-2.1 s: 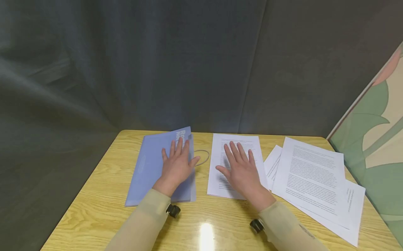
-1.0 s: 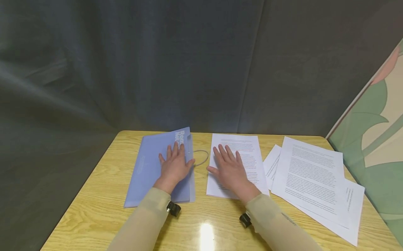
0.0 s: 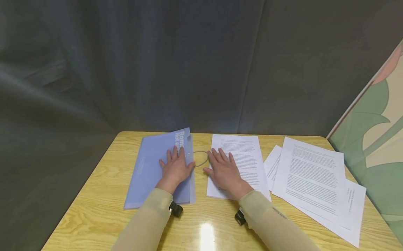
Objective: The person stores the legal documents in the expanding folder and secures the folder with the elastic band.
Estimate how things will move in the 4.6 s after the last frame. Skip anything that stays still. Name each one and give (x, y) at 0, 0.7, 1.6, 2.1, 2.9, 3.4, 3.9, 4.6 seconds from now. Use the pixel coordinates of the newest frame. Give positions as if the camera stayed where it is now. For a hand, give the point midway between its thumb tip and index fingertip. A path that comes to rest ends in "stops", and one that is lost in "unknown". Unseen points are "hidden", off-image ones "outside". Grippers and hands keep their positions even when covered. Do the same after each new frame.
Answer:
blue translucent expanding folder: (161, 170) (161, 170) (161, 170) (161, 170) (160, 171) (163, 170) (167, 169) (170, 168)
right hand: (211, 160) (208, 164) (209, 166) (207, 166) (196, 176) (198, 178) (201, 177) (206, 177)

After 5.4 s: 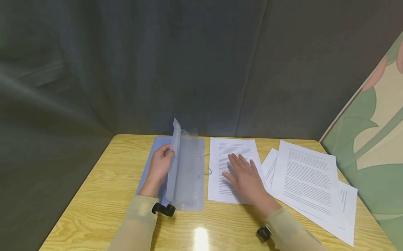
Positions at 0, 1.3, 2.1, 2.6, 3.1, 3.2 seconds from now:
right hand: (231, 165) (254, 162) (252, 164) (252, 163) (257, 158) (257, 157)

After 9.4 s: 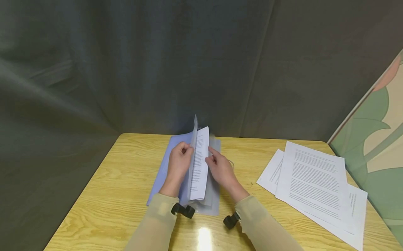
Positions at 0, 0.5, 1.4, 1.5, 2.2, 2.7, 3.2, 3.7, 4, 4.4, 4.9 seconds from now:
right hand: (212, 152) (217, 151) (261, 151) (267, 152) (302, 159) (325, 166) (333, 170) (332, 175) (332, 177) (331, 178) (335, 176)

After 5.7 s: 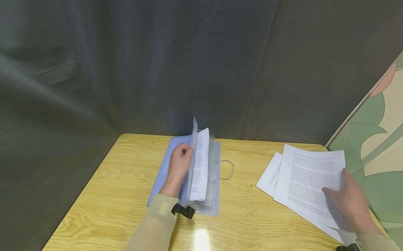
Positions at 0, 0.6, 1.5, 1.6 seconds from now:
stack of printed documents: (313, 184) (309, 181) (294, 171) (292, 171)
right hand: (343, 178) (345, 174) (328, 162) (326, 161)

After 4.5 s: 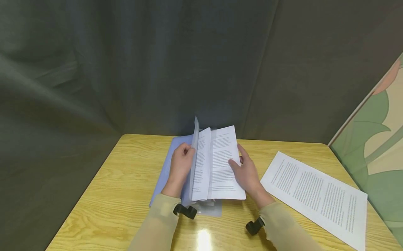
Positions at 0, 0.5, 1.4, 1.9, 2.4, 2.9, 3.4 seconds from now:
stack of printed documents: (222, 165) (220, 166) (215, 167) (213, 167) stops
right hand: (239, 152) (233, 152) (226, 157) (221, 157) (219, 157) (219, 158) (231, 154)

